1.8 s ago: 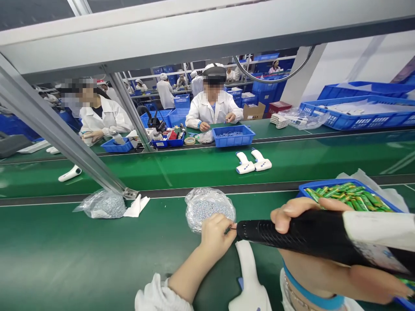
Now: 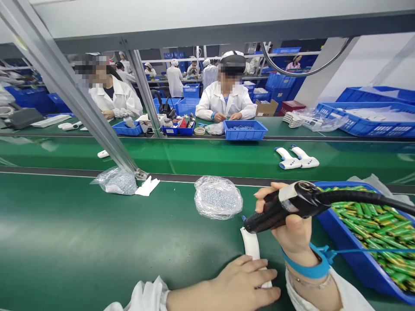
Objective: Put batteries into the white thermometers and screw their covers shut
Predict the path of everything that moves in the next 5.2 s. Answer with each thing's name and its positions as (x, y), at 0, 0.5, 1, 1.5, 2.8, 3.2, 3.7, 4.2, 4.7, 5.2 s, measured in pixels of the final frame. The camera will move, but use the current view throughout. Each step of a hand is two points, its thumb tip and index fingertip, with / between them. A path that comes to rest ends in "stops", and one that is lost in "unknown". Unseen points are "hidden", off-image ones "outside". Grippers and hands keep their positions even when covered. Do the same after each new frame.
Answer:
black electric screwdriver: (282, 206) (267, 206) (253, 206) (271, 225) (279, 220) stops
white thermometer: (254, 257) (252, 255) (253, 257) (241, 262) (268, 297) (261, 305) (258, 310) (259, 310) outside (245, 258)
pair of green batteries: hidden hidden hidden hidden (273, 216) (257, 244) (257, 231) hidden hidden hidden
left hand: outside/(279, 291) outside/(278, 297) outside/(281, 293) (240, 252)/(236, 228) (243, 218)/(245, 224) (247, 227)/(250, 233) (234, 224)/(244, 232) (236, 222)/(241, 223) (235, 230)/(245, 234) (228, 210)/(240, 221)
right hand: (295, 217)/(275, 185) (265, 217)/(254, 191) (249, 217)/(242, 195) (271, 237)/(252, 233) (289, 207)/(281, 206) (253, 229)/(275, 244) (261, 239)/(244, 224) (244, 237)/(233, 223) (260, 267)/(230, 223) (243, 226)/(230, 210)

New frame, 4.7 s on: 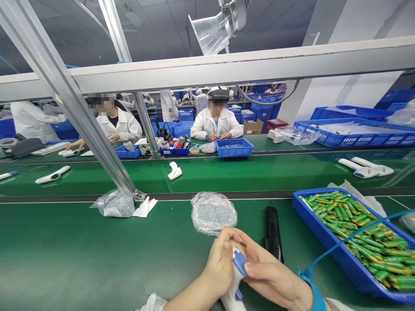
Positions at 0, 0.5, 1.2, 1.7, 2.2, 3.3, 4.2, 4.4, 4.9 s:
black electric screwdriver: (273, 238) (273, 238) (273, 238) (276, 243) hidden (300, 209) (303, 219) (293, 217) (253, 216)
white thermometer: hidden (236, 237) (237, 161) (281, 172) stops
white thermometer: (174, 171) (174, 171) (195, 165) (205, 194) (235, 281) stops
left hand: (227, 238)/(239, 245) (223, 222)/(235, 234) (199, 174)/(196, 168) unknown
right hand: (249, 269)/(223, 233) (237, 237)/(225, 224) (249, 179)/(248, 181) (291, 247)/(260, 239) unknown

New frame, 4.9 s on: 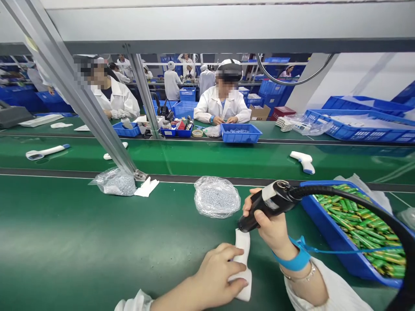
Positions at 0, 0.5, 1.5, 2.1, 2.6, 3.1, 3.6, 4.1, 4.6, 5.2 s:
black electric screwdriver: (267, 204) (255, 200) (276, 240) (288, 235) stops
white thermometer: (243, 264) (243, 263) (241, 268) (258, 237) (251, 241) (251, 252) (242, 254) (242, 259) (240, 256) (235, 264)
pair of green batteries: hidden hidden hidden hidden hidden (277, 197) (241, 215) (234, 214) (233, 218) hidden
left hand: (244, 283)/(251, 272) (246, 287)/(249, 275) (243, 243)/(236, 224) (241, 236)/(251, 224) (222, 203)/(218, 204) (231, 207)/(232, 207) (231, 216)/(235, 214) (228, 209)/(236, 214) (228, 209)/(235, 212) (220, 205)/(239, 217)
right hand: (254, 209)/(253, 192) (240, 207)/(241, 198) (268, 234)/(254, 226) (321, 197)/(325, 196) (316, 194)/(319, 194) (285, 197)/(283, 187) (243, 212)/(239, 211) (240, 217)/(230, 211) (242, 216)/(234, 206) (240, 230)/(226, 206)

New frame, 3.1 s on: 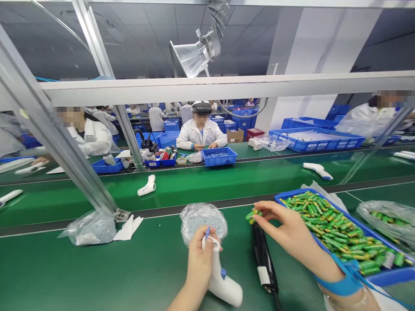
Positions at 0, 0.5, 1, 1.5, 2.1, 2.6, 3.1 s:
white thermometer: (219, 275) (211, 279) (210, 285) (209, 282) (202, 291) (204, 277) (224, 239)
pair of green batteries: (252, 215) (219, 240) (213, 240) (214, 246) hidden hidden hidden
left hand: (209, 234)/(215, 233) (210, 244)/(217, 241) (207, 236)/(219, 240) (207, 236)/(217, 238) (199, 234)/(221, 243) (182, 222)/(198, 230) (203, 240)/(199, 218)
right hand: (257, 214)/(255, 205) (221, 236)/(217, 237) (219, 243)/(209, 238) (221, 241)/(212, 232) (219, 257)/(206, 234) (223, 246)/(202, 243) (242, 246)/(244, 218)

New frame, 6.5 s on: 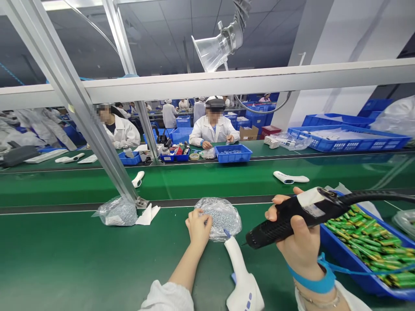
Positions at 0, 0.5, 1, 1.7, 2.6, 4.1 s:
black electric screwdriver: (295, 217) (291, 218) (288, 217) (254, 224) (245, 220) (203, 212)
left hand: (207, 216)/(211, 219) (211, 221)/(215, 220) (209, 221)/(212, 221) (231, 242)/(231, 243) (228, 244)/(230, 244) outside/(269, 293)
right hand: (297, 213)/(296, 190) (292, 215)/(292, 193) (292, 214)/(291, 194) (266, 225)/(270, 202) (257, 221)/(264, 200) (223, 219)/(227, 201)

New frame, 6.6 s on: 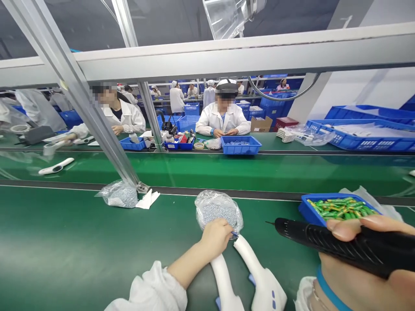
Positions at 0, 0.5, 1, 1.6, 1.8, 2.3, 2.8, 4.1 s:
black electric screwdriver: hidden hidden (334, 234) (313, 258) (295, 260) (282, 257) (273, 253) (239, 242)
left hand: (231, 233)/(234, 234) (227, 232)/(234, 233) (212, 212)/(215, 214) (222, 236)/(229, 228) (226, 252)/(233, 235) (227, 255)/(235, 232) (225, 252)/(234, 231) (215, 255)/(219, 253)

